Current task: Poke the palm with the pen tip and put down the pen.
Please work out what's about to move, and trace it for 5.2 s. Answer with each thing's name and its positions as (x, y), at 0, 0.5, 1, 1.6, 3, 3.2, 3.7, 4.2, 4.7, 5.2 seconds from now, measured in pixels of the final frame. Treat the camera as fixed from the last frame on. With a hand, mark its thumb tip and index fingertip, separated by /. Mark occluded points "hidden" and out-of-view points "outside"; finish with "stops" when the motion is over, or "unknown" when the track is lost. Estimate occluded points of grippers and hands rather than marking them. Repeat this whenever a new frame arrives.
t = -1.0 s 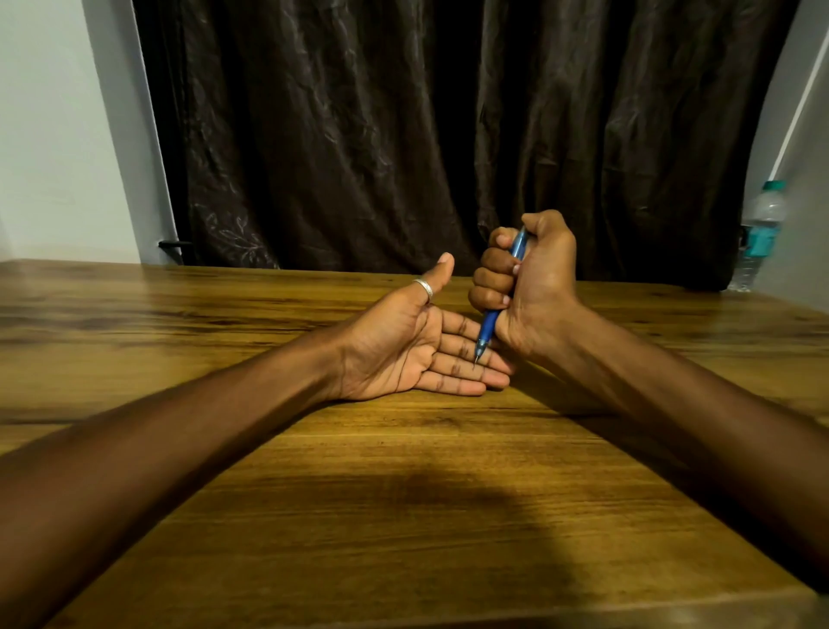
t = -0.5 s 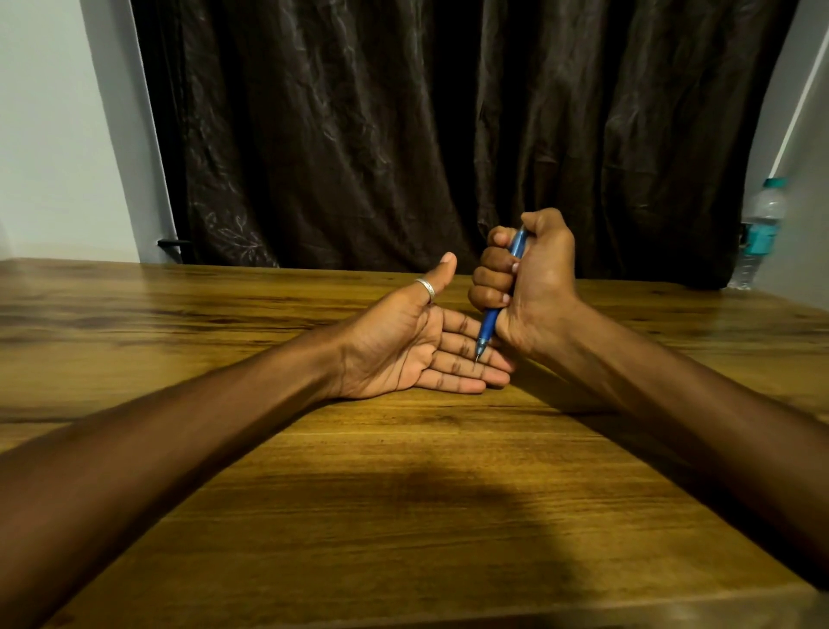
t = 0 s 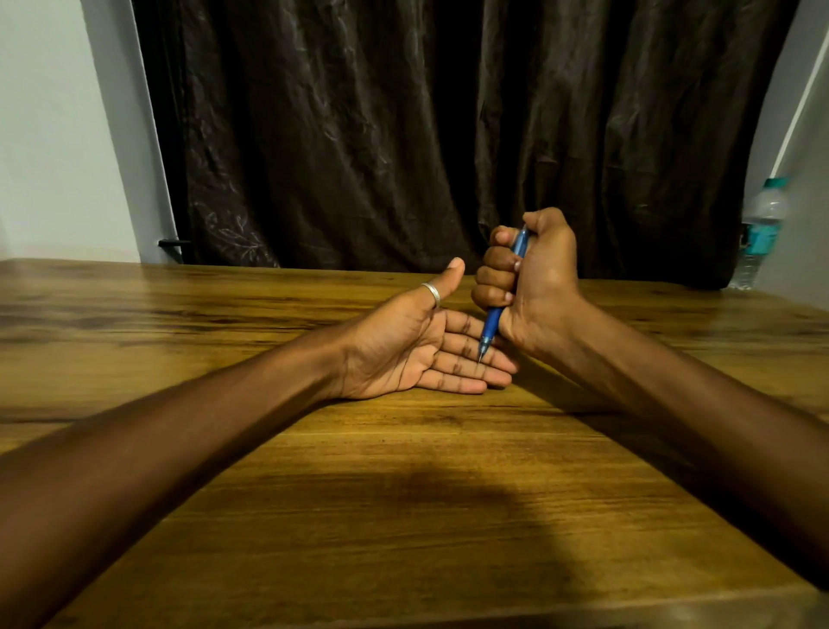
blue ballpoint pen: (503, 293) (504, 294) (507, 295) (505, 296) (474, 307) (468, 327) (459, 349) (452, 351) (450, 351) hidden
teal pen cap: hidden hidden hidden hidden (409, 328) (411, 328) (416, 329) (410, 347) stops
left hand: (460, 263)/(502, 346) (484, 380)/(508, 347) (476, 396)/(511, 341) (486, 378)/(508, 347) (403, 312)/(401, 316) (400, 323)/(401, 323) (419, 331)/(410, 336) (410, 327)/(413, 334) (418, 325)/(414, 321) (406, 332)/(387, 318)
right hand: (523, 224)/(508, 243) (520, 223)/(506, 242) (521, 227)/(508, 241) (517, 229)/(506, 243) (461, 288)/(455, 299) (449, 314)/(450, 322) (437, 343)/(443, 345) (432, 336)/(445, 343) (435, 330)/(439, 340) (415, 300)/(432, 314)

